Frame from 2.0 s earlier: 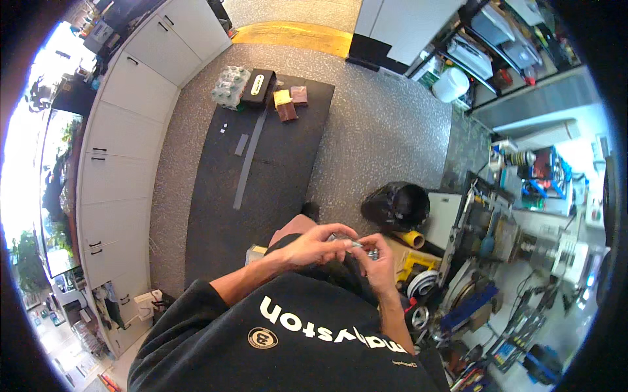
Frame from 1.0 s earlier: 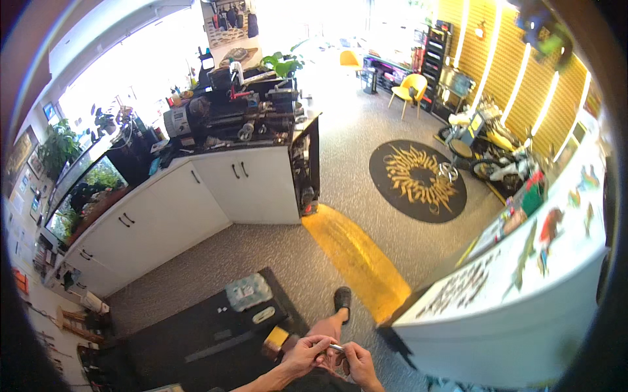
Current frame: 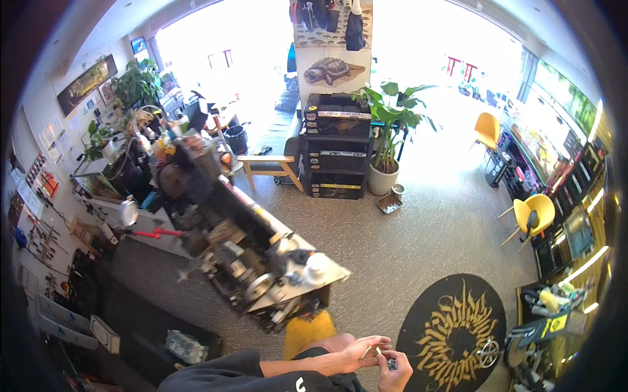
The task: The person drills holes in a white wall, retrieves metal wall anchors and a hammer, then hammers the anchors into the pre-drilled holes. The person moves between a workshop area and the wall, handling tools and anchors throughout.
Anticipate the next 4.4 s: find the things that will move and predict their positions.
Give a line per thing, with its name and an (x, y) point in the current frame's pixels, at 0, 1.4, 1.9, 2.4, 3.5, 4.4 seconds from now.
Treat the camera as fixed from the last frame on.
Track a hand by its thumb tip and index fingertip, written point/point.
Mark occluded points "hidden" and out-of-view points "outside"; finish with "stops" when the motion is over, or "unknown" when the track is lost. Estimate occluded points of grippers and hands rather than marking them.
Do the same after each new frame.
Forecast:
bunch of metal wall anchors: (387, 360) (473, 135) (456, 111) (453, 97) (432, 78) (404, 60)
glass door with red handle: (449, 69) (449, 69) (449, 69) (449, 69) (415, 53) (404, 34)
left hand: (378, 337)/(387, 344) (469, 132)/(473, 134) (454, 108)/(457, 110) (453, 96)/(455, 98) (435, 77)/(434, 78) (402, 59)/(403, 60)
right hand: (381, 354)/(386, 353) (476, 134)/(476, 138) (461, 107)/(461, 111) (449, 76)/(452, 73) (419, 58)/(418, 55) (412, 34)/(412, 36)

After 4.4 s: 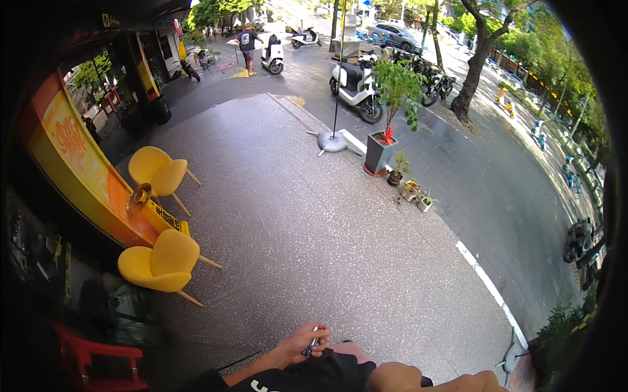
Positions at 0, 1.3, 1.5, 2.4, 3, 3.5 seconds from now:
bunch of metal wall anchors: (311, 346) (259, 105) (250, 92) (210, 77) (192, 70) (181, 68)
left hand: (325, 332)/(325, 335) (255, 112)/(259, 107) (247, 96)/(251, 94) (209, 77)/(210, 77) (191, 70)/(194, 71) (183, 66)/(183, 67)

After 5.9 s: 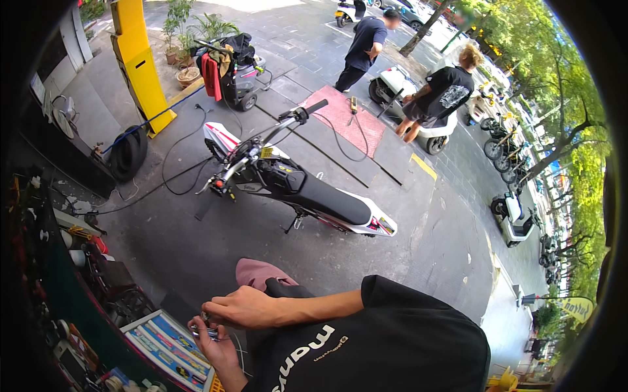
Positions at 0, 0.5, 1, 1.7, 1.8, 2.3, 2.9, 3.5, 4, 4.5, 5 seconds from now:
bunch of metal wall anchors: (205, 331) (88, 258) hidden hidden hidden (36, 233) (95, 276) (255, 332) (431, 324) (479, 310) (510, 314)
hammer with yellow and black handle: hidden hidden hidden hidden hidden hidden hidden (266, 362) (432, 354) (480, 322) (509, 326)
left hand: (194, 316)/(197, 317) (92, 253)/(91, 250) (42, 215)/(43, 213) (23, 243)/(26, 243) (24, 245)/(26, 246) (33, 225)/(35, 227) (98, 291)/(91, 286) (280, 333)/(257, 341) (442, 323)/(438, 331) (485, 310)/(482, 316) (516, 314)/(513, 318)
right hand: (222, 323)/(216, 311) (82, 247)/(84, 241) (31, 209)/(23, 206) unknown

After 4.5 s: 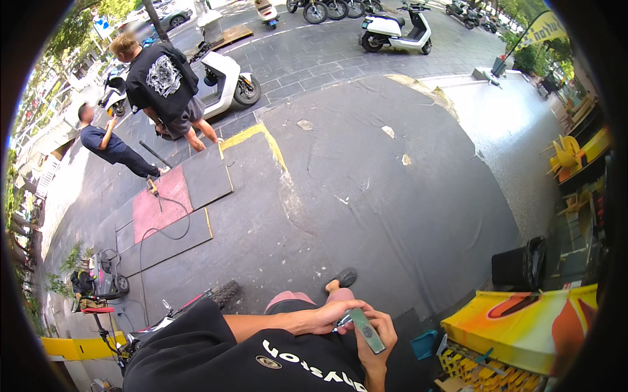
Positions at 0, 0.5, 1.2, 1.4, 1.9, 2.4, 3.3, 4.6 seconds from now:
bunch of metal wall anchors: (343, 320) (473, 183) (517, 103) (521, 92) (524, 75) (531, 73) (541, 81) hidden
hammer with yellow and black handle: (366, 333) (492, 194) (531, 120) (533, 109) (533, 88) (538, 81) (544, 85) (563, 108)
left hand: (365, 303)/(371, 313) (483, 169)/(487, 174) (522, 100)/(522, 105) (525, 89)/(524, 93) (526, 78)/(527, 81) (530, 71)/(533, 77) (541, 81)/(543, 84) (566, 108)/(566, 109)
right hand: (357, 322)/(368, 322) (481, 179)/(485, 183) (527, 105)/(526, 106) (528, 95)/(528, 96) (530, 79)/(532, 81) (536, 74)/(537, 75) (544, 80)/(545, 80) (568, 106)/(569, 108)

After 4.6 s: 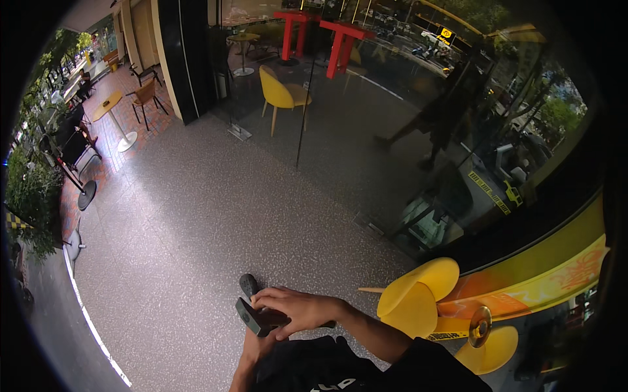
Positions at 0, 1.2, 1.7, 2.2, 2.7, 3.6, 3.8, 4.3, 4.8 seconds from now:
bunch of metal wall anchors: hidden hidden (354, 80) (392, 70) (421, 65) (461, 83) (468, 86) (487, 91) (497, 98)
hammer with yellow and black handle: (257, 318) (334, 102) (357, 79) (397, 71) (425, 69) (466, 86) (473, 93) (486, 92) (497, 100)
glass door with red handle: (368, 83) (387, 62) (440, 107) hidden hidden hidden hidden hidden hidden
left hand: (284, 327)/(279, 317) (341, 103)/(338, 106) (357, 78)/(355, 80) (392, 69)/(393, 70) (421, 66)/(422, 66) (462, 83)/(463, 84) (469, 87)/(470, 88) (488, 93)/(487, 94) (498, 100)/(497, 101)
right hand: (273, 324)/(260, 289) (359, 69)/(360, 69) (393, 105)/(392, 108) (406, 98)/(408, 100) (421, 66)/(423, 65) (462, 81)/(464, 83) (468, 85)/(470, 87) (488, 91)/(489, 92) (498, 99)/(499, 99)

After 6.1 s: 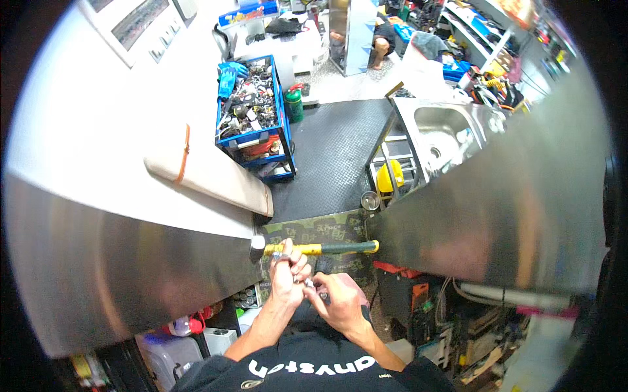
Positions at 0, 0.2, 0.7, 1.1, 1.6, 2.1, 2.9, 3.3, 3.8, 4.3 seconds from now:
bunch of metal wall anchors: (285, 261) (310, 160) (356, 45) (386, 21) (405, 11) (412, 4) outside outside outside outside
hammer with yellow and black handle: (312, 249) (326, 150) (364, 43) (388, 24) (401, 9) (406, 3) outside outside outside outside
left hand: (284, 246)/(289, 252) (310, 144)/(312, 147) (356, 38)/(358, 41) (388, 22)/(388, 24) (406, 11)/(405, 11) (411, 5)/(409, 4) outside outside outside outside
right hand: (310, 294)/(316, 285) (331, 181)/(338, 179) (364, 46)/(367, 41) (389, 23)/(391, 21) (415, 19)/(415, 21) (437, 51)/(435, 54) outside outside outside outside

